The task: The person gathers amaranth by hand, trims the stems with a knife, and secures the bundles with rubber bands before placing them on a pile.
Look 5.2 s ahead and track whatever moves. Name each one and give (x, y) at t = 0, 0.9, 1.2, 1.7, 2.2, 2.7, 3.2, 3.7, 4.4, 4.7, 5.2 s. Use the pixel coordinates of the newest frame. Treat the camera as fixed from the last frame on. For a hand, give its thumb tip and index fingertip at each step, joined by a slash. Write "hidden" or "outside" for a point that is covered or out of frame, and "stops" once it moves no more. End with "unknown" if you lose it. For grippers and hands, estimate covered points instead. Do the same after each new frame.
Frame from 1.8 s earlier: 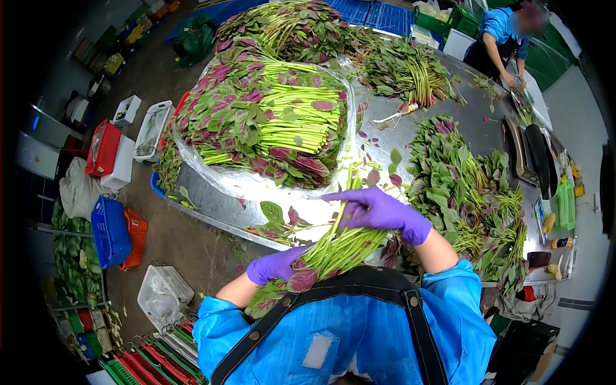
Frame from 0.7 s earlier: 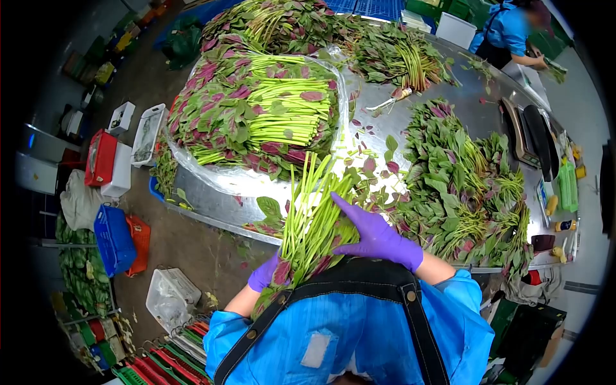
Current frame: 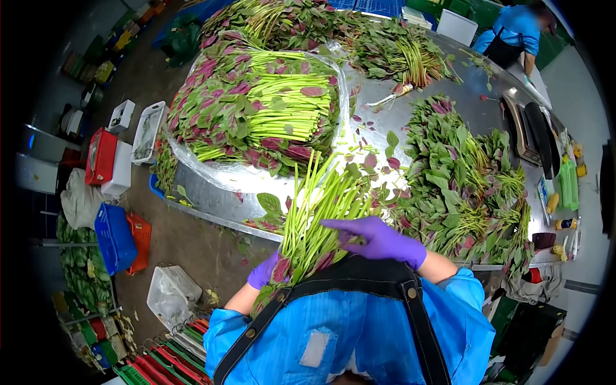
bunch of red-green amaranth: (310, 239) (311, 237) (310, 238) (311, 241) (312, 242) (311, 243) (321, 238) (325, 242) (322, 257) (321, 256) (327, 255)
left hand: (300, 254)/(307, 235) (296, 282)/(302, 241) (299, 279)/(303, 239) (300, 265)/(308, 235) (296, 259)/(305, 237) (298, 259)/(307, 236) (300, 261)/(314, 236) (303, 266)/(315, 244) (307, 274)/(325, 246) (311, 274)/(336, 248) (311, 280)/(337, 237)
right hand: (347, 249)/(326, 222) (360, 229)/(355, 190) (346, 227)/(347, 191) (338, 240)/(331, 190) (344, 229)/(341, 185) (327, 238)/(328, 190) (373, 189)/(368, 152) (386, 192)/(382, 165) (365, 157)/(349, 153) (332, 235)/(323, 235) (387, 221)/(388, 226)

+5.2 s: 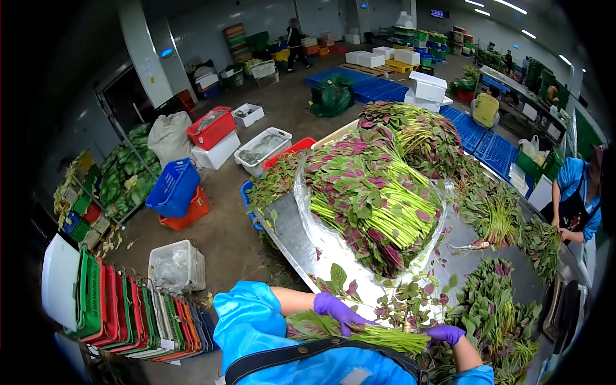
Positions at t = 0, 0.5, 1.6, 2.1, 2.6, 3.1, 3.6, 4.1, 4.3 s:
bunch of red-green amaranth: (361, 334) (358, 332) (512, 273) (526, 245) (523, 259) stops
left hand: (345, 340)/(382, 324) (355, 339)/(351, 331) (396, 327)/(400, 327) (443, 319)/(441, 317) (433, 321)/(435, 317) (399, 299)/(403, 296) (363, 258)/(369, 255) (370, 256)/(377, 251) (370, 255)/(377, 252)
right hand: (416, 336)/(412, 341) (381, 325)/(376, 329) (517, 316)/(517, 308) (526, 283)/(528, 277) (524, 283)/(534, 270) (457, 257)/(458, 238) (392, 202)/(398, 185) (396, 206)/(401, 188) (394, 208)/(400, 184)

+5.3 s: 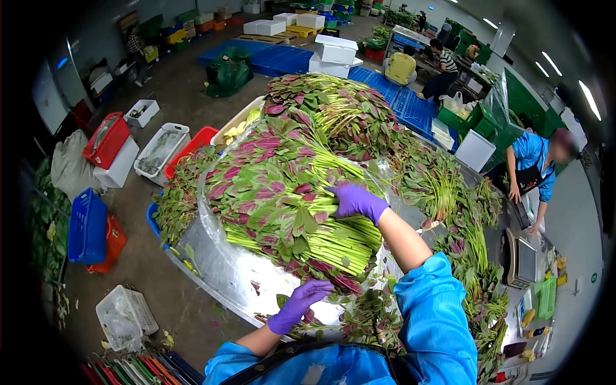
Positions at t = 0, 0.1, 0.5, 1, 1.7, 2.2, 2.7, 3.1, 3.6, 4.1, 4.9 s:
large bunch of red-green amaranth: (294, 199) (294, 200) (295, 202) (297, 188) (305, 193) (319, 169) (309, 207) (299, 208) (288, 320) (334, 339) (339, 322)
left hand: (323, 295)/(328, 283) (325, 295)/(330, 284) (326, 288)/(331, 275) (337, 254)/(326, 226) (342, 245)/(321, 216) (327, 204)/(314, 195) (308, 200)/(316, 187) (292, 213)/(305, 181) (303, 319)/(307, 307) (351, 364)/(368, 344) (358, 324)/(358, 303)
right hand: (338, 211)/(326, 182) (335, 224)/(324, 193) (338, 223)/(327, 194) (341, 198)/(333, 164) (329, 209)/(334, 189) (342, 186)/(340, 174) (344, 184)/(337, 181) (347, 204)/(332, 219) (347, 353)/(324, 336) (366, 357)/(355, 350) (389, 332)/(395, 320)

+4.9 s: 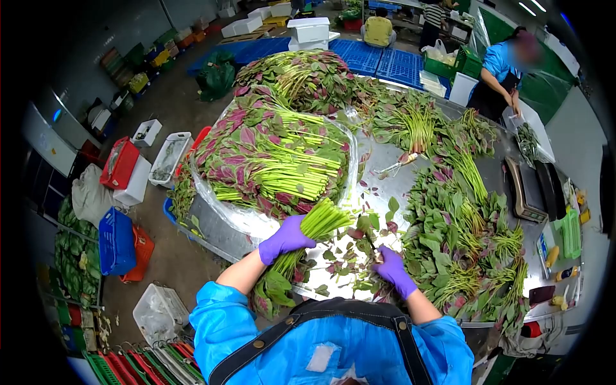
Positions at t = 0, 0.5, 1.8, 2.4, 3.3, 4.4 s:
large bunch of red-green amaranth: (296, 243) (305, 246) (297, 264) (297, 261) (305, 248) (365, 248)
small bunch of red-green amaranth: hidden hidden hidden (281, 283) (275, 285) (243, 240)
curved knife with wooden handle: (372, 245) (344, 234) (366, 234) stops
left hand: (315, 244)/(316, 226) (326, 242)/(327, 224) (317, 286)/(329, 264) (309, 293)/(315, 284) (296, 299)/(297, 292) (256, 246)/(234, 241)
right hand: (372, 266)/(376, 252) (349, 246)/(357, 237) (334, 276)/(323, 282) (330, 288)/(321, 291) (345, 285)/(335, 278) (392, 279)/(389, 276)

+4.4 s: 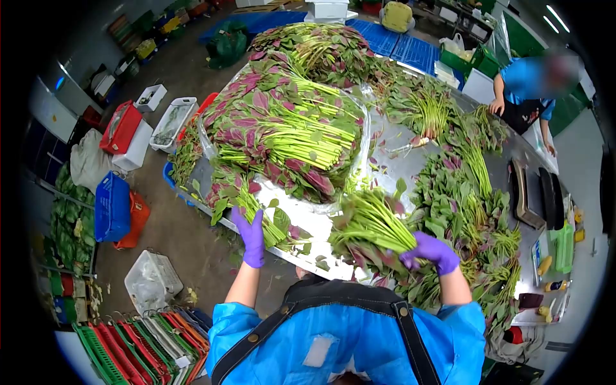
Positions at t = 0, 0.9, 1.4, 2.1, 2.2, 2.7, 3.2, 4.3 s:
large bunch of red-green amaranth: (375, 223) (337, 281) (334, 282) (324, 277) (325, 278) (331, 273) (334, 273) (317, 262)
left hand: (261, 213)/(237, 206) (314, 298)/(341, 270) (321, 299)/(338, 271) (317, 298)/(331, 262) (317, 298)/(331, 261) (320, 296)/(336, 258) (320, 295)/(339, 255) (302, 287)/(319, 260)
right hand: (399, 258)/(396, 255) (400, 276)/(385, 266) (371, 252)/(372, 250) (342, 266)/(341, 233) (346, 268)/(337, 238) (359, 242)/(351, 226) (363, 232)/(351, 221) (345, 266)/(346, 261)

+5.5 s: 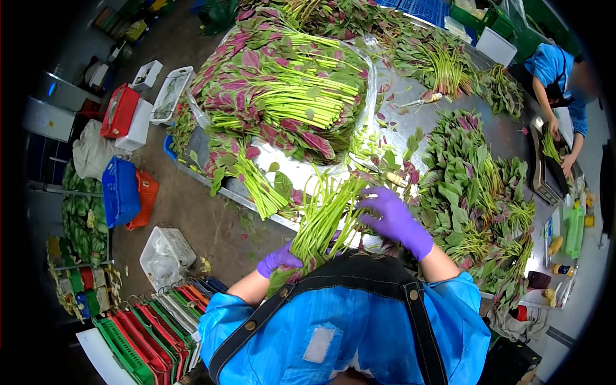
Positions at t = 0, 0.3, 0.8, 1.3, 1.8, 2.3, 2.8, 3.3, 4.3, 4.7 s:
large bunch of red-green amaranth: (316, 234) (311, 235) (314, 235) (320, 236) (320, 238) (331, 255) (396, 179) (389, 191) (391, 171) (382, 186)
left hand: (306, 265)/(331, 222) (301, 268)/(320, 233) (303, 268)/(326, 231) (305, 270)/(333, 229) (306, 271)/(328, 233) (316, 277)/(350, 236) (321, 232)/(328, 226) (372, 221)/(379, 220) (374, 223)/(378, 221) (373, 234)/(378, 227)
right hand: (363, 219)/(360, 203) (327, 241)/(327, 193) (330, 237)/(329, 193) (379, 208)/(374, 182) (345, 229)/(336, 198) (357, 252)/(328, 220) (403, 236)/(399, 223) (384, 235)/(384, 220) (386, 211)/(382, 206) (369, 222)/(367, 217)

